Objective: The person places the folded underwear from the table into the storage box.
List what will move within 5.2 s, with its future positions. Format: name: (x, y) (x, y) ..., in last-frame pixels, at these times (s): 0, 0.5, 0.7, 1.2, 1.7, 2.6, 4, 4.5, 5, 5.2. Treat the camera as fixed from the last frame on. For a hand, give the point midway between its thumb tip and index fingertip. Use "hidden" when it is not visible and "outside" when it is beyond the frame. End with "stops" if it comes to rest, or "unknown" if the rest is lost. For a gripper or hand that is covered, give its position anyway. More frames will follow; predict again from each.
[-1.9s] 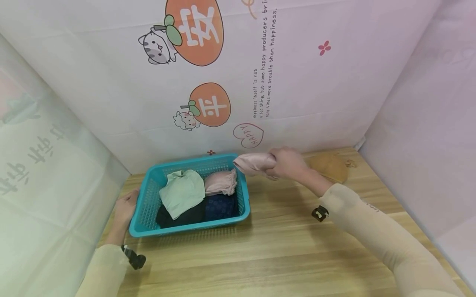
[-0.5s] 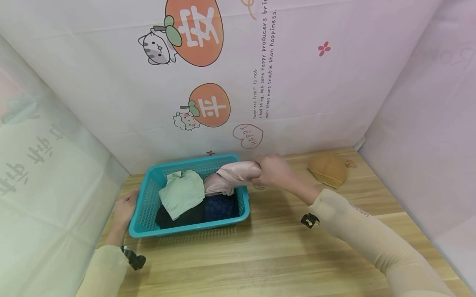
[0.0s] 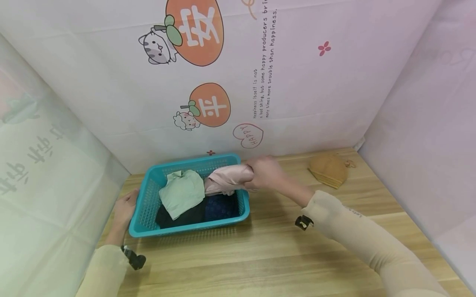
folded pink satin bra: (232, 177) (222, 183) (218, 186) (212, 191) (208, 199) (215, 204) stops
right hand: (251, 180) (243, 184) (240, 187) (228, 191) (227, 197) (227, 199) (243, 185) (249, 181) (256, 179) (258, 179)

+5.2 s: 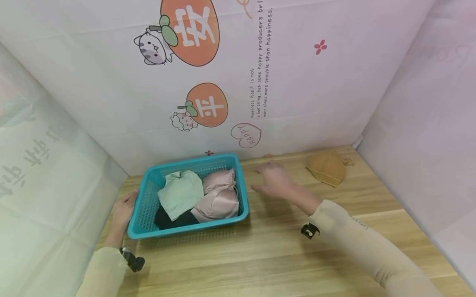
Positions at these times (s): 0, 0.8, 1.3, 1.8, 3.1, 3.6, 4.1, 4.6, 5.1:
right hand: (257, 178) (267, 174) (272, 173) (279, 174) (293, 177) (300, 176) (306, 175) (313, 174) (318, 171)

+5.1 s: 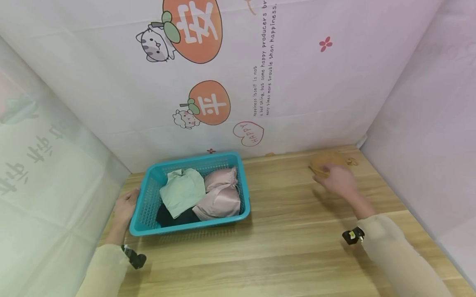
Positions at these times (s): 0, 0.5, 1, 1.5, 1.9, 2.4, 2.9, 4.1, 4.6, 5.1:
folded mustard yellow bra: (329, 167) (329, 167) (329, 167) (329, 167) (329, 166) (328, 165) (326, 164) (317, 165) (312, 163) (304, 162)
right hand: (321, 171) (327, 171) (331, 169) (338, 166) (340, 165) (339, 164) (336, 164) (328, 172) (324, 171) (315, 172)

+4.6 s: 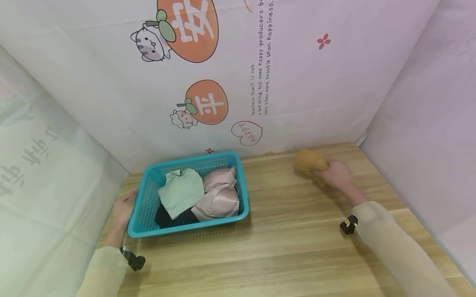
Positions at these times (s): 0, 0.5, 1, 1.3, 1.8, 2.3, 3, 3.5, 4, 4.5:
folded mustard yellow bra: (312, 162) (303, 161) (296, 162) (291, 162) (284, 161) (277, 159) (266, 157) (256, 155) (247, 154) (236, 154)
right hand: (323, 170) (315, 171) (308, 172) (303, 171) (297, 170) (289, 169) (278, 166) (268, 164) (260, 163) (248, 162)

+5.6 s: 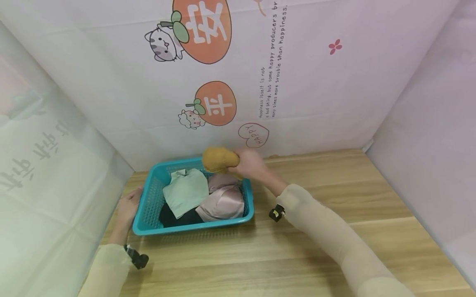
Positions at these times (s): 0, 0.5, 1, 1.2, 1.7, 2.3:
folded mustard yellow bra: (221, 160) (219, 170) (219, 175) stops
right hand: (236, 166) (232, 170) (230, 175) (230, 177) (230, 177) (237, 171)

